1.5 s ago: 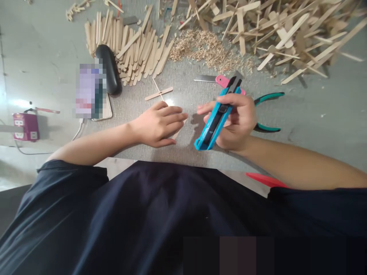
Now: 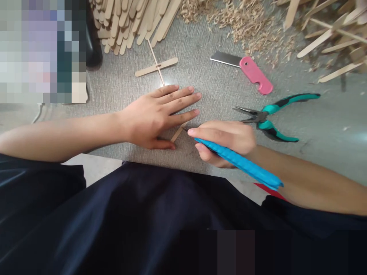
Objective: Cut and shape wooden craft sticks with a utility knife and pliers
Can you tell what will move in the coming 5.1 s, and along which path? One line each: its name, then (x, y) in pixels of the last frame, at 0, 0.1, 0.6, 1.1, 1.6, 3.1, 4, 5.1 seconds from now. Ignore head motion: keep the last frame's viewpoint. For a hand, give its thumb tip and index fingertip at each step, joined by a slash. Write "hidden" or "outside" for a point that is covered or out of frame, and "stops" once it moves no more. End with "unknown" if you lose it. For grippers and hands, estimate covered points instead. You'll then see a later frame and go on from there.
blue utility knife: (234, 158) (234, 157) (233, 153) (231, 158) (236, 154) (233, 154) (234, 154) (238, 150)
left hand: (175, 147)/(199, 118) (175, 148)/(199, 115) (180, 152)/(200, 119) (184, 151)/(201, 121) (183, 144)/(198, 116) (179, 146)/(203, 112) (181, 144)/(202, 116) (180, 145)/(204, 108)
right hand: (195, 143)/(182, 139) (195, 143)/(181, 138) (195, 143)/(182, 137) (196, 144)/(183, 141) (196, 142)/(187, 139) (197, 143)/(185, 139) (198, 143)/(184, 141) (198, 141)/(189, 129)

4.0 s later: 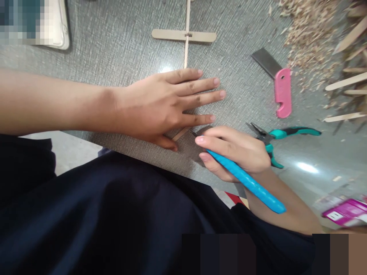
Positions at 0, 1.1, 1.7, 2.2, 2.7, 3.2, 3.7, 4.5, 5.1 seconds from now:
blue utility knife: (241, 175) (248, 174) (243, 172) (244, 173) (245, 172) (245, 171) (244, 171) (240, 173) (249, 175)
left hand: (181, 145)/(210, 119) (179, 145)/(218, 112) (176, 142)/(219, 111) (170, 151)/(222, 102) (177, 152)/(227, 95) (183, 148)/(215, 113) (185, 145)/(215, 111) (174, 139)/(213, 116) (173, 138)/(211, 115)
right hand: (200, 150)/(189, 145) (203, 148)/(200, 134) stops

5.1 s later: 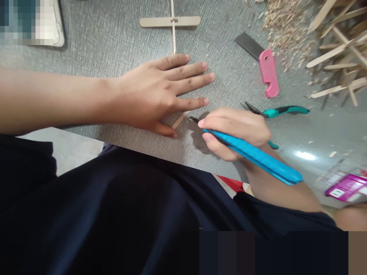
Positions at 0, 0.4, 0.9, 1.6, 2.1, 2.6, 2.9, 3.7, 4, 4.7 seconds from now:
blue utility knife: (247, 150) (242, 147) (243, 150) (235, 158) (251, 150) (245, 147) (222, 156) (225, 157) (227, 156) (233, 157)
wooden craft stick: (184, 115) (184, 116) (184, 116) (186, 109) (189, 113) (192, 111) (190, 108) (186, 114) stops
left hand: (171, 130)/(205, 102) (170, 132)/(205, 101) (171, 129)/(203, 101) (183, 131)/(184, 89) (170, 146)/(190, 121) (168, 147)/(203, 122) (165, 156)/(202, 124) (160, 160)/(196, 128) (161, 162)/(198, 127) (166, 160)/(202, 123)
right hand: (202, 135)/(193, 130) (198, 133)/(189, 124) (200, 133)/(191, 128) (199, 134)/(190, 130) (211, 127)/(208, 116) (207, 127)/(200, 114) (197, 134)/(192, 122) (197, 131)/(188, 126) (199, 132)/(194, 122) (204, 127)/(195, 121)

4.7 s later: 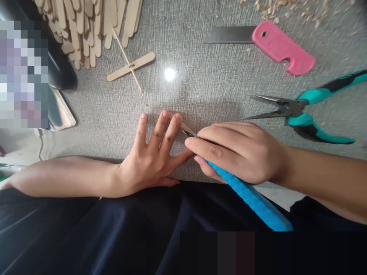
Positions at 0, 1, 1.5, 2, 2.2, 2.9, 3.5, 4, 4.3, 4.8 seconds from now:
blue utility knife: (238, 186) (237, 188) (239, 191) (241, 190) (246, 193) (230, 189) (234, 192) (241, 190) (247, 193) (246, 191)
wooden craft stick: (189, 130) (189, 132) (189, 133) (190, 132) (189, 131) (182, 134) (182, 139) stops
left hand: (182, 178)/(203, 139) (182, 174)/(202, 139) (181, 174)/(206, 139) (182, 175)/(204, 141) (181, 181)/(197, 143) (180, 149)/(189, 120) (182, 155)/(199, 119) (180, 153)/(207, 122) (180, 154)/(208, 123) (181, 157)/(198, 117)
right hand: (198, 151)/(188, 147) (200, 153)/(187, 147) (202, 155)/(189, 149) (203, 155)/(189, 149) (203, 154)/(190, 149) (194, 161)/(182, 155) (193, 178)/(183, 159) (198, 165)/(186, 159) (200, 166)/(189, 161) (199, 166)/(187, 163)

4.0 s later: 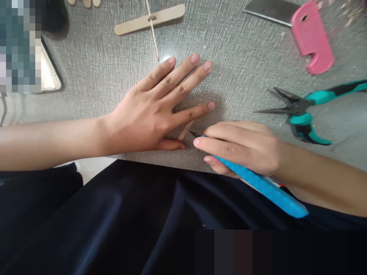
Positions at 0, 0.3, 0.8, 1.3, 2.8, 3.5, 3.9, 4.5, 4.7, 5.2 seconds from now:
blue utility knife: (250, 178) (256, 180) (254, 179) (249, 181) (265, 162) (256, 166) (253, 171) (251, 175) (251, 176) (250, 177)
wooden craft stick: (188, 127) (188, 126) (190, 123) (196, 122) (192, 118) (194, 121) stops
left hand: (182, 140)/(221, 109) (182, 141)/(223, 109) (186, 143)/(211, 102) (180, 116)/(178, 114) (177, 100)/(175, 101) (186, 105)/(173, 99) (189, 106)/(183, 83) (193, 100)/(183, 77) (187, 100)/(182, 77) (182, 101)/(182, 78)
right hand: (205, 152)/(194, 146) (207, 154)/(196, 148) (205, 153)/(193, 150) (203, 158)/(190, 152) (208, 142)/(198, 129) (205, 144)/(192, 137) (205, 144)/(191, 134) unknown

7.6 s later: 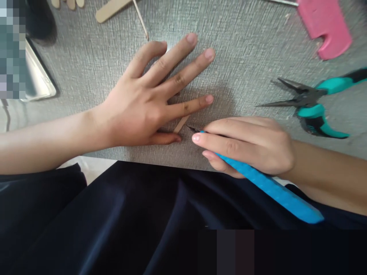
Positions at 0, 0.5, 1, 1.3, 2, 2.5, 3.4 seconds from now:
blue utility knife: hidden hidden (308, 142) (310, 93) (265, 63) (243, 49) (236, 59)
wooden craft stick: (183, 121) (184, 118) (182, 120) (177, 104) hidden (184, 13) (185, 26)
left hand: (198, 122)/(188, 98) (180, 146)/(190, 95) (164, 111)/(168, 116) (152, 99)/(161, 102) unknown

